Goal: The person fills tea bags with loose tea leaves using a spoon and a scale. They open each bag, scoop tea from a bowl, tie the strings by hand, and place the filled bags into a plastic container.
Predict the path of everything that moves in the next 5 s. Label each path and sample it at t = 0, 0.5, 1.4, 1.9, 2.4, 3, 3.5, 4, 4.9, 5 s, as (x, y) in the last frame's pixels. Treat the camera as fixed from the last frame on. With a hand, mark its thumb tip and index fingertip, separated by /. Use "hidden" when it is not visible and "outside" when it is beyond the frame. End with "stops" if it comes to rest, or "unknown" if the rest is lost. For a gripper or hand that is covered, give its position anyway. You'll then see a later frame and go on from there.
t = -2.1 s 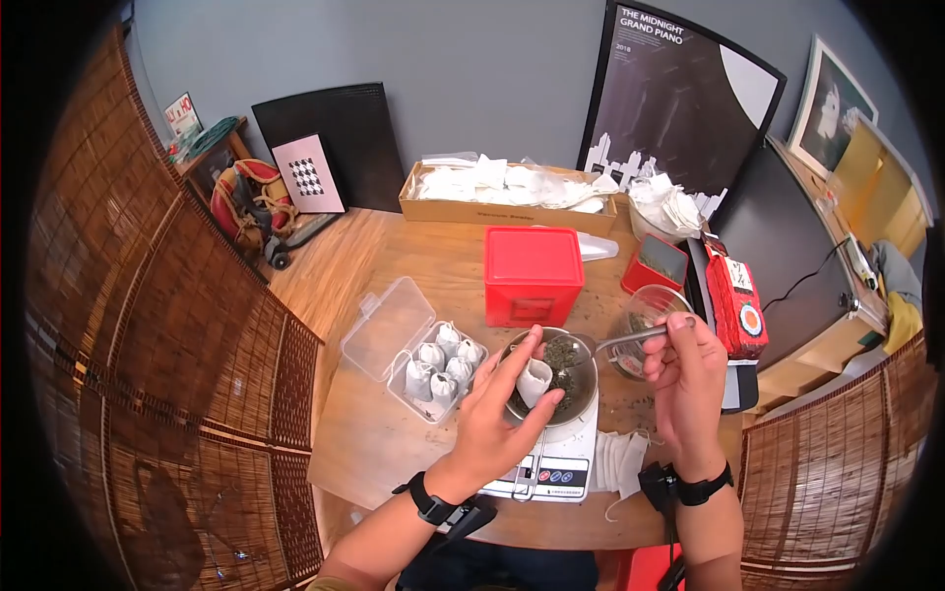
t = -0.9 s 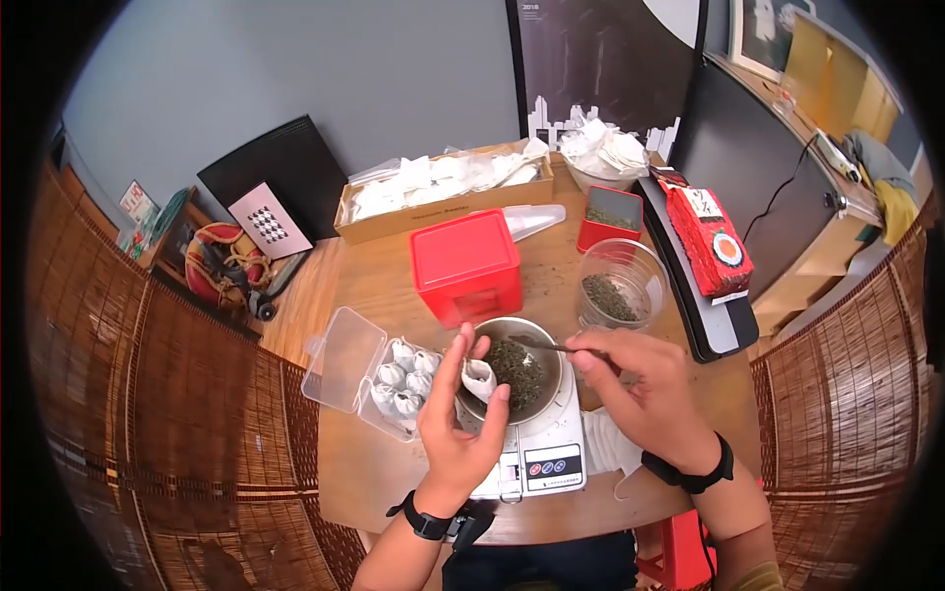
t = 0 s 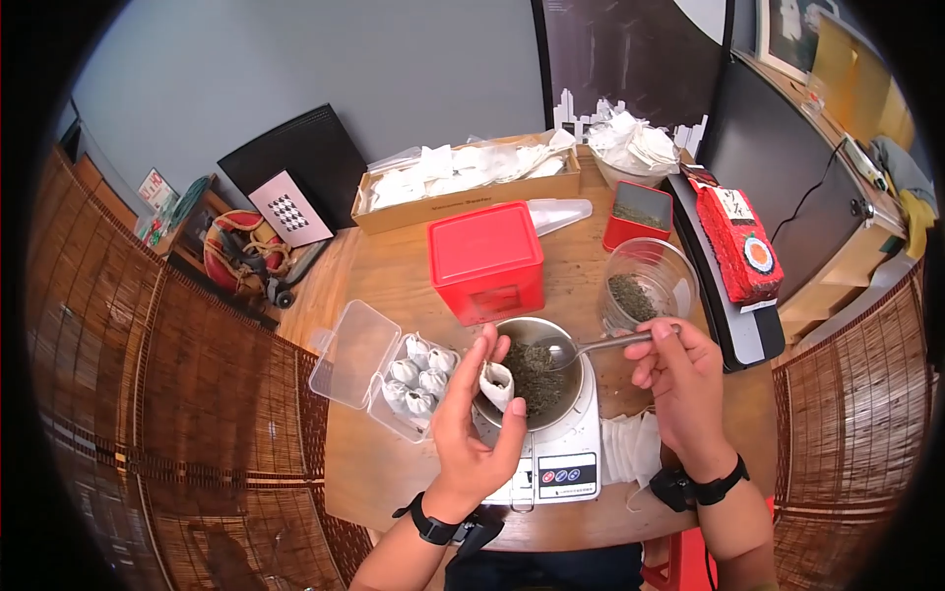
metal spoon: (591, 346) (586, 350) (576, 356) (581, 354) (576, 330) (557, 350) (574, 350) (583, 349) (565, 360) (566, 365)
right hand: (657, 325)/(636, 327) (663, 335)/(639, 332) (611, 374)/(608, 355) (630, 338)/(614, 340) (649, 299)/(627, 304) (614, 338)/(605, 325) (619, 350)/(610, 337) (638, 327)/(622, 333) (629, 357)/(615, 343) (626, 370)/(614, 355)

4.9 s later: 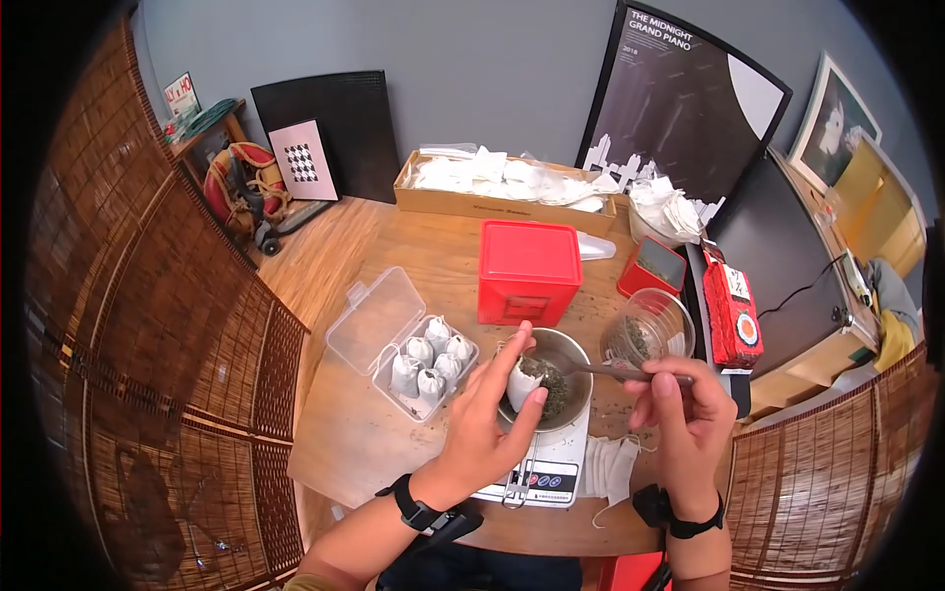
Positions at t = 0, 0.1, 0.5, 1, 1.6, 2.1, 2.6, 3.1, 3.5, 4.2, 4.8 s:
right hand: (657, 377)/(645, 365) (651, 387)/(642, 374) (624, 377)/(617, 367) (656, 354)/(639, 358) (675, 361)/(659, 356) (637, 385)/(635, 373) (627, 373)/(618, 372) (681, 347)/(662, 351) (670, 361)/(654, 356) (629, 374)/(622, 365) (673, 352)/(654, 356)

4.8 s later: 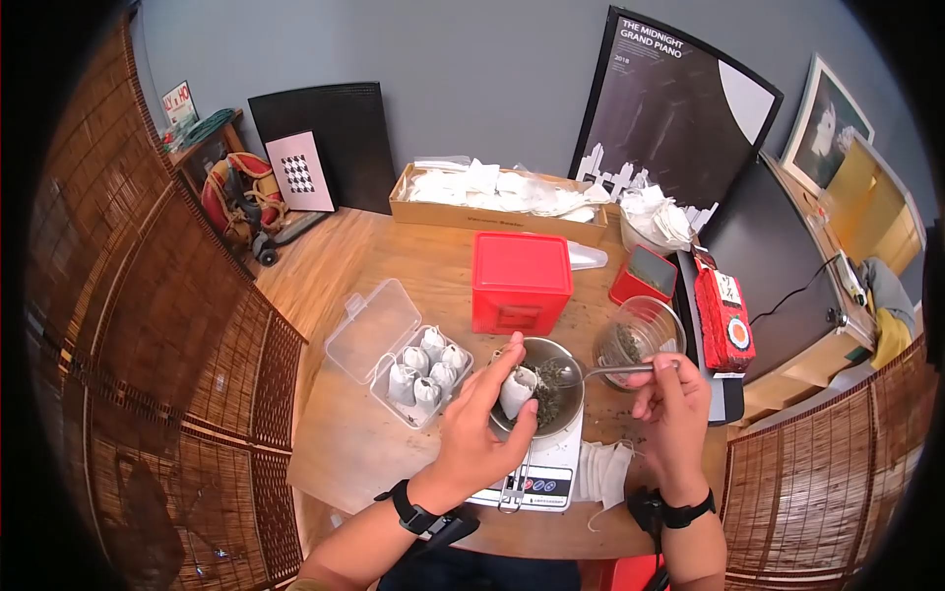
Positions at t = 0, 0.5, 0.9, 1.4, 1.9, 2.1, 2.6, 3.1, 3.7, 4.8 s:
right hand: (663, 358)/(645, 362) (658, 377)/(645, 366) (623, 381)/(617, 379) (636, 371)/(621, 377) (667, 351)/(650, 354) (660, 348)/(642, 352) (641, 395)/(633, 382) (618, 378)/(607, 376) (666, 352)/(646, 355) (629, 383)/(623, 373)

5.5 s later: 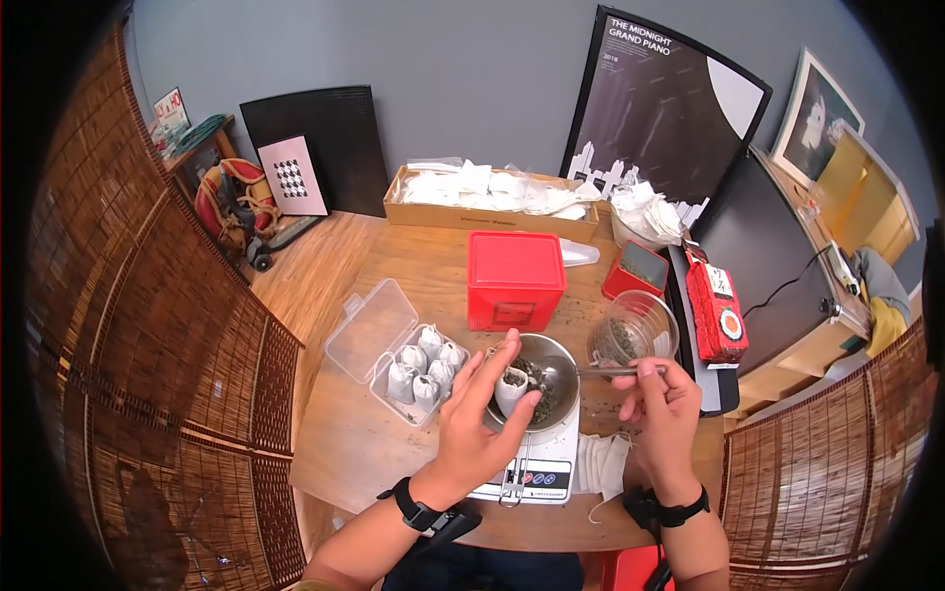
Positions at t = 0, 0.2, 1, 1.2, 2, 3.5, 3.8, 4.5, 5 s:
metal spoon: (591, 371) (601, 360) (594, 369) (613, 364) (600, 386) hidden hidden (553, 429) (553, 429)
white drawstring tea bag: (511, 390) (512, 390) (514, 387) (515, 386) (519, 386) (525, 396) (521, 396) (524, 323) (383, 385)
left hand: (529, 398)/(515, 339) (526, 398)/(516, 339) (490, 397)/(515, 336) (491, 393)/(514, 337) (494, 388)/(515, 338) (503, 384)/(508, 368) (496, 385)/(499, 372) (509, 385)/(499, 342) (539, 420)/(538, 387)
right hand: (641, 363)/(625, 367) (660, 354)/(645, 355) (650, 371)/(636, 366) (671, 372)/(658, 364) (638, 412)/(633, 396) (524, 418)/(532, 377) (518, 417)/(517, 386) (556, 323)/(557, 317) (390, 377)/(390, 365)

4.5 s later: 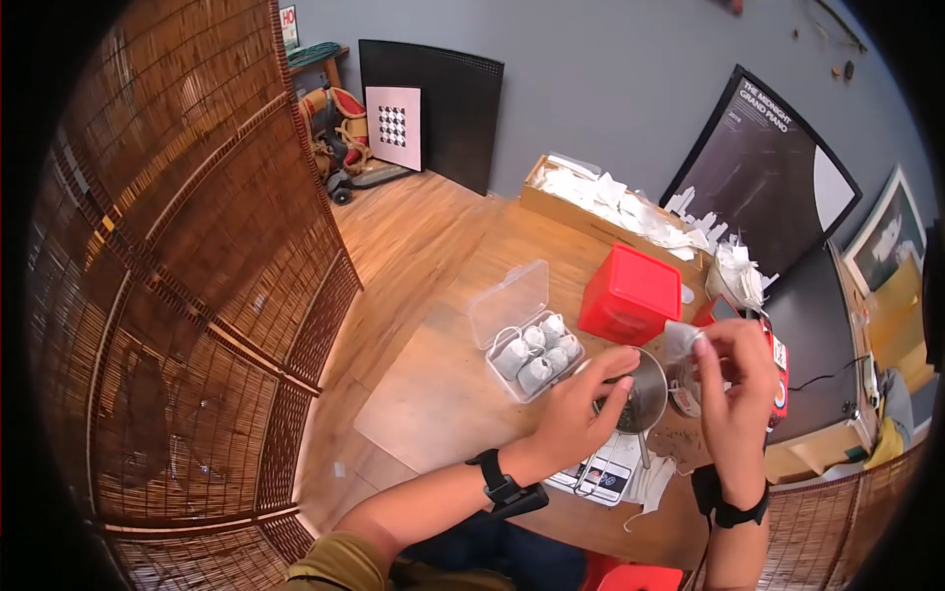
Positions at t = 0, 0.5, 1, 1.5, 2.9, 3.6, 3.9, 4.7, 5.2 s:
white drawstring tea bag: (682, 340) (522, 358) (504, 366) stops
white drawstring tea bag: hidden hidden hidden hidden (670, 368) (652, 380) (653, 379) (641, 383) (642, 387)
left hand: (628, 387)/(630, 348) (636, 425)/(645, 396) (636, 426)/(651, 363) (646, 410)/(650, 360) (625, 395)/(629, 379) (638, 409)/(644, 377) (631, 395)/(644, 379) (627, 394)/(635, 379) (626, 392)/(634, 376)
right hand: (699, 347)/(703, 342) (529, 352)/(531, 341) (528, 366)/(522, 363) (663, 348)/(653, 335) (690, 405)/(692, 378) (660, 427)/(660, 391) (660, 425)/(659, 391) (662, 414)/(672, 383) (656, 412)/(659, 385)

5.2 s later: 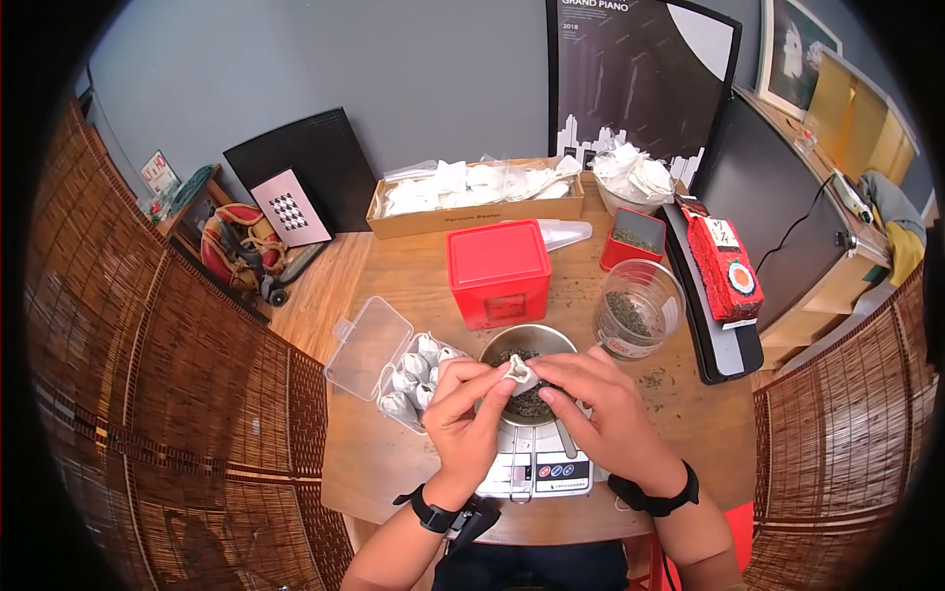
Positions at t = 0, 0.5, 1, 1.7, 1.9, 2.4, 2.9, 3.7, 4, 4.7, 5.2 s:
metal spoon: (558, 420) (558, 420) (558, 420) (579, 384) (575, 401) (574, 396) (571, 378) (576, 396) (573, 392) (569, 353) (572, 349)
white drawstring tea bag: (520, 374) (528, 369) (526, 367) (506, 360) (506, 361) (498, 361) (501, 365) (505, 371) (507, 383) (515, 388) (534, 380)
left hand: (512, 384)/(507, 365) (521, 387)/(511, 375) (520, 386)/(511, 376) (503, 381)/(493, 368) (499, 380)/(492, 369) (487, 378)/(483, 370) unknown
right hand: (547, 395)/(534, 365) (557, 388)/(549, 359) (562, 386)/(551, 362) (591, 398)/(582, 382) (607, 400)/(601, 388) (581, 403)/(575, 388) (593, 382)/(594, 373) (591, 390)/(593, 386) (595, 382)/(601, 382) (618, 346)/(594, 345) (629, 336)/(605, 335)

